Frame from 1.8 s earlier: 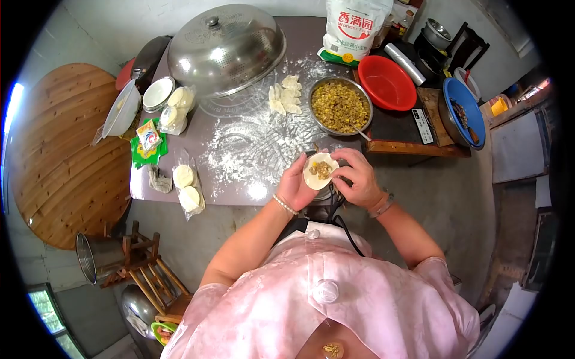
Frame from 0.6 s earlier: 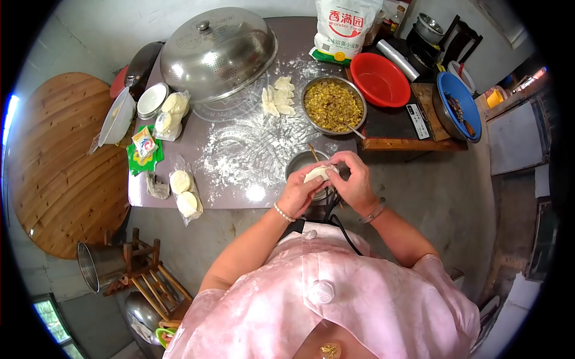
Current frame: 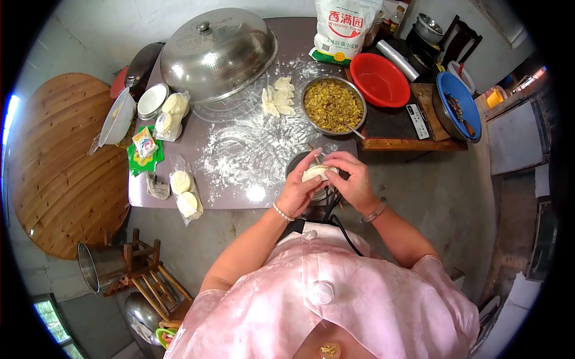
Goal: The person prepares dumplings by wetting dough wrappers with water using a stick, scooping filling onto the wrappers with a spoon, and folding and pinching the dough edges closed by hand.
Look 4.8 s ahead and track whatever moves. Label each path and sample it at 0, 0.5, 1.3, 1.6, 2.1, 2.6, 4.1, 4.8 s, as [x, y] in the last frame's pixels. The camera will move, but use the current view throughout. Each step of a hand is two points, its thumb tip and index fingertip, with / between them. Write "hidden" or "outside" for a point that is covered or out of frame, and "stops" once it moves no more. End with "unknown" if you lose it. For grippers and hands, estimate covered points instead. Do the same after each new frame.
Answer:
left hand: [321, 177]/[319, 151] [323, 176]/[322, 160] [315, 167]/[315, 165] [321, 171]/[317, 158] [324, 173]/[323, 169] [322, 169]/[320, 163] [327, 174]/[327, 171] [328, 178]/[324, 157]

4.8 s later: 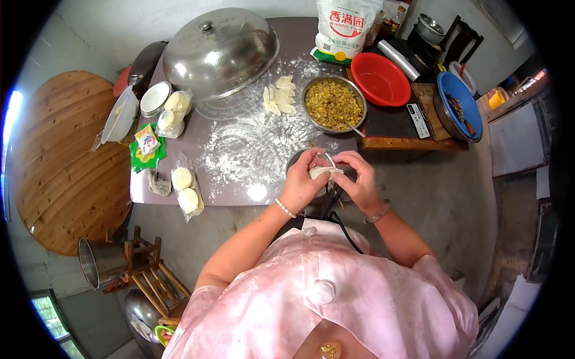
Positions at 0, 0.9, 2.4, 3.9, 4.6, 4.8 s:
white dumpling wrapper with filling: [324, 171] [323, 172] [325, 169] [326, 169] [319, 164] [315, 164]
left hand: [327, 174]/[324, 154] [323, 172]/[324, 167] [318, 173]/[317, 166] [315, 169]/[316, 163] [303, 163]/[302, 161] [299, 165]/[296, 159]
right hand: [335, 173]/[336, 164] [333, 170]/[336, 166] [331, 166]/[330, 164] [324, 177]/[323, 165] [317, 171]/[315, 159] [310, 171]/[308, 158]

